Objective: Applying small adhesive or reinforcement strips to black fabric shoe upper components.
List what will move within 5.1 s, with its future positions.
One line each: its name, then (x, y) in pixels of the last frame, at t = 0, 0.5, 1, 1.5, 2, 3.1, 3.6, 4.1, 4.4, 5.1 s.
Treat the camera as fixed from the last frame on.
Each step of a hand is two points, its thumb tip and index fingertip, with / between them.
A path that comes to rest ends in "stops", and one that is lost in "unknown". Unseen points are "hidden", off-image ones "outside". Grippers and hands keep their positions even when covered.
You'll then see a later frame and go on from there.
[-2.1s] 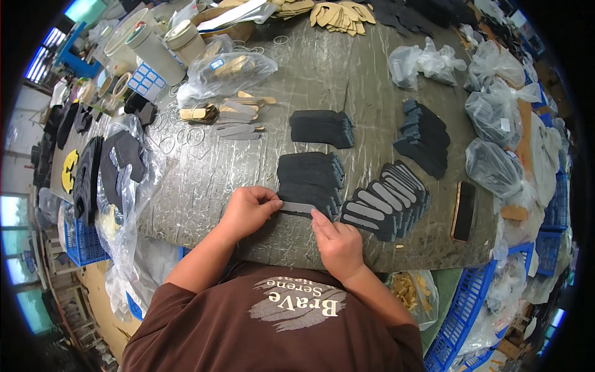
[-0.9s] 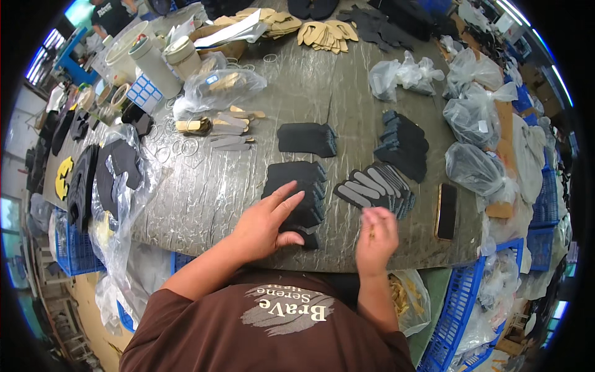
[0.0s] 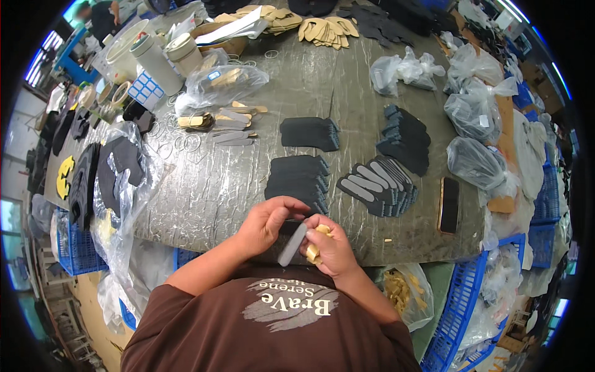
grey adhesive strip: (293, 244) (282, 221) (291, 223) (290, 223) (360, 190) (357, 186) stops
black fabric piece: (298, 231) (298, 231) (298, 231) (292, 230) (361, 194) (359, 197) (359, 197) (359, 197) (359, 197) hidden
grey adhesive strip: hidden hidden hidden hidden hidden (286, 207) (286, 212) (286, 213) (299, 217) (355, 197)
black fabric piece: hidden hidden hidden hidden hidden (291, 215) (291, 215) (291, 215) (299, 221) (359, 201)
crumpled yellow backing paper: (316, 244) (343, 239) hidden hidden hidden (347, 228) (339, 229) (332, 230) (328, 231) (308, 243)
left hand: (289, 216)/(304, 209) (262, 220)/(260, 223) (272, 227)/(269, 228) (272, 224)/(269, 222) (292, 222)/(289, 203) (269, 214)/(265, 212) (270, 214)/(267, 216) (269, 215)/(266, 213) (277, 220)/(274, 214) (313, 276)/(317, 203)
right hand: (303, 234)/(301, 231) (328, 235)/(333, 230) (312, 252)/(309, 246) (313, 252)/(311, 244) (371, 213)/(371, 205) (346, 212)/(347, 208) (314, 233)/(308, 221) (311, 231)/(312, 228) (322, 223)/(322, 216) (289, 243)/(286, 242)

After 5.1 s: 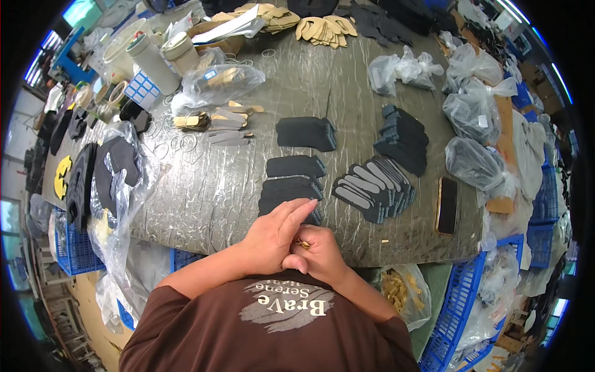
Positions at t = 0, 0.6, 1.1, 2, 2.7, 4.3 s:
grey adhesive strip: hidden hidden (294, 252) (283, 216) (303, 222) (341, 189)
black fabric piece: hidden hidden hidden (288, 222) (304, 225) (341, 185)
bunch of grey strips: (229, 139) (229, 139) (229, 139) (229, 139) (229, 139) (225, 168)
left hand: (308, 277)/(312, 203) (272, 244)/(304, 192) (287, 244)/(287, 237) (264, 219)/(262, 220) (285, 223)/(278, 221) (221, 175)/(224, 166)
right hand: (284, 244)/(282, 242) (281, 241)/(280, 242) (299, 233)/(297, 234) (307, 237)/(304, 229) (331, 226)/(329, 217) (242, 190)/(237, 179)

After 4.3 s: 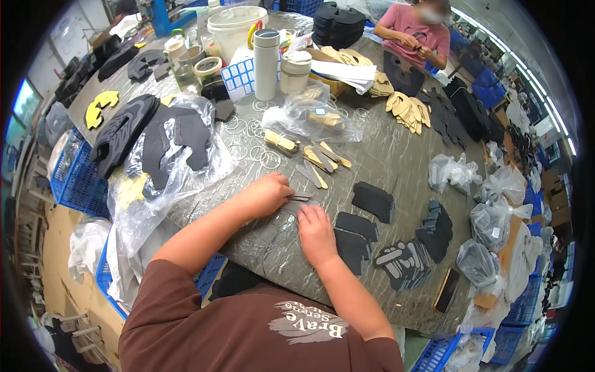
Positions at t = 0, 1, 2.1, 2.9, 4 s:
bunch of grey strips: (296, 200) (323, 253) (347, 258) (338, 264) (338, 278)
left hand: (284, 202)/(289, 195) (328, 232)/(334, 228) (328, 248)/(329, 243) (326, 248)/(322, 246) (313, 278)/(332, 270)
right hand: (300, 225)/(299, 213) (325, 249)/(314, 248) (336, 255)/(330, 247) (332, 258)/(325, 252) (320, 279)/(313, 282)

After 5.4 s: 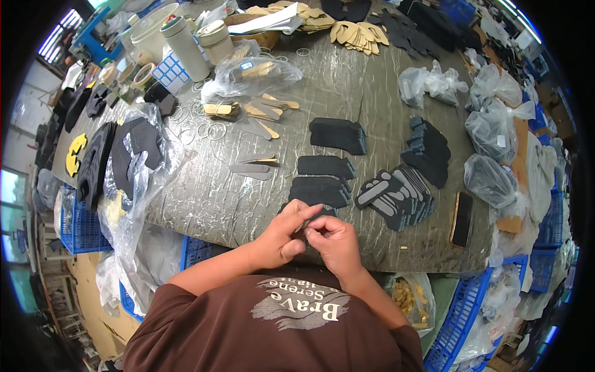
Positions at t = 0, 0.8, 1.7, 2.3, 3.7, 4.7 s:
grey adhesive strip: hidden hidden (296, 217) (301, 218) (384, 198) (384, 198)
bunch of grey strips: (302, 226) (301, 228) (261, 207) (269, 209) hidden (264, 202)
left hand: (305, 250)/(319, 205) (311, 246)/(322, 209) (275, 212)/(272, 215) (280, 216)/(275, 217) (320, 272)/(325, 195) (278, 205)/(276, 206)
right hand: (306, 230)/(304, 230) (308, 231)/(308, 228) (344, 233)/(342, 229) (323, 243)/(320, 236) (316, 235)/(315, 233) (341, 227)/(343, 220)

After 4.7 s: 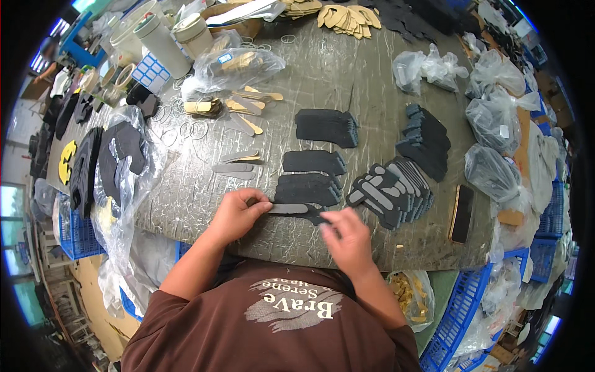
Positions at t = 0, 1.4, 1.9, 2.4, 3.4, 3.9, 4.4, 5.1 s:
grey adhesive strip: (287, 208) (362, 205) stops
black fabric piece: (302, 213) (365, 209) (367, 214) stops
grey adhesive strip: hidden hidden hidden hidden hidden (286, 204) (290, 211) (300, 219)
black fabric piece: hidden hidden hidden hidden hidden (294, 214) (294, 214) (302, 224)
stack of black fabric pieces: (308, 189) (311, 195) (297, 195) stops
bunch of grey strips: (251, 201) hidden hidden hidden hidden hidden hidden (262, 214)
left hand: (266, 204)/(264, 205) (291, 211)/(299, 198) (312, 273)/(316, 201) (320, 261)/(321, 192) (304, 240)/(315, 233) (261, 203)/(259, 203) (271, 210)/(268, 209) (277, 218)/(275, 215)
right hand: (333, 226)/(333, 219) (380, 213)/(384, 209) (297, 243)/(296, 239) (314, 229)/(311, 227) (317, 230)/(308, 225) (318, 229)/(322, 217) (312, 235)/(309, 224) (325, 227)/(322, 217)

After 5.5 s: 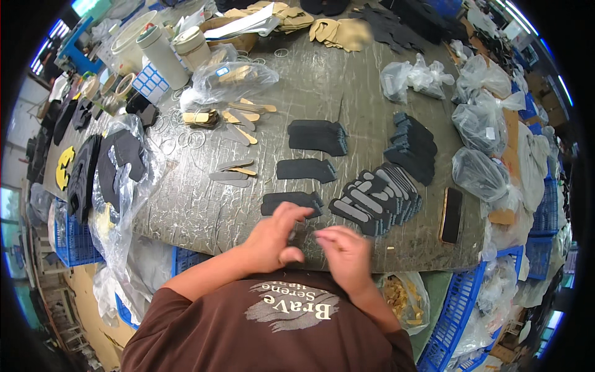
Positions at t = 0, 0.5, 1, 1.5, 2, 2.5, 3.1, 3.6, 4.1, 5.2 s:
grey adhesive strip: hidden hidden hidden hidden hidden (293, 242) (291, 244) (299, 207) (276, 225) (286, 220)
stack of black fabric pieces: (291, 202) (291, 202) (291, 202) (291, 202) (291, 202) (291, 202) (291, 202) (301, 208) (288, 224) (288, 224)
crumpled yellow backing paper: hidden (312, 239) (311, 238) (317, 235) (315, 242) (314, 248) (315, 247) (364, 240) hidden hidden
left hand: (306, 259)/(304, 209) (313, 274)/(313, 212) (313, 273)/(312, 212) (286, 243)/(307, 202) (297, 282)/(311, 209) (299, 221)/(307, 220) (295, 221)/(300, 220) (285, 197)/(282, 199) (257, 221)/(254, 221) (265, 218)/(259, 216)
right hand: (326, 238)/(325, 230) (294, 244)/(290, 241) (296, 247)/(290, 242) (296, 237)/(293, 239) (296, 243)/(294, 243) (298, 243)/(301, 239) (304, 237)/(301, 233) (379, 222)/(377, 221) (418, 297)/(422, 295) (301, 252)/(297, 237)

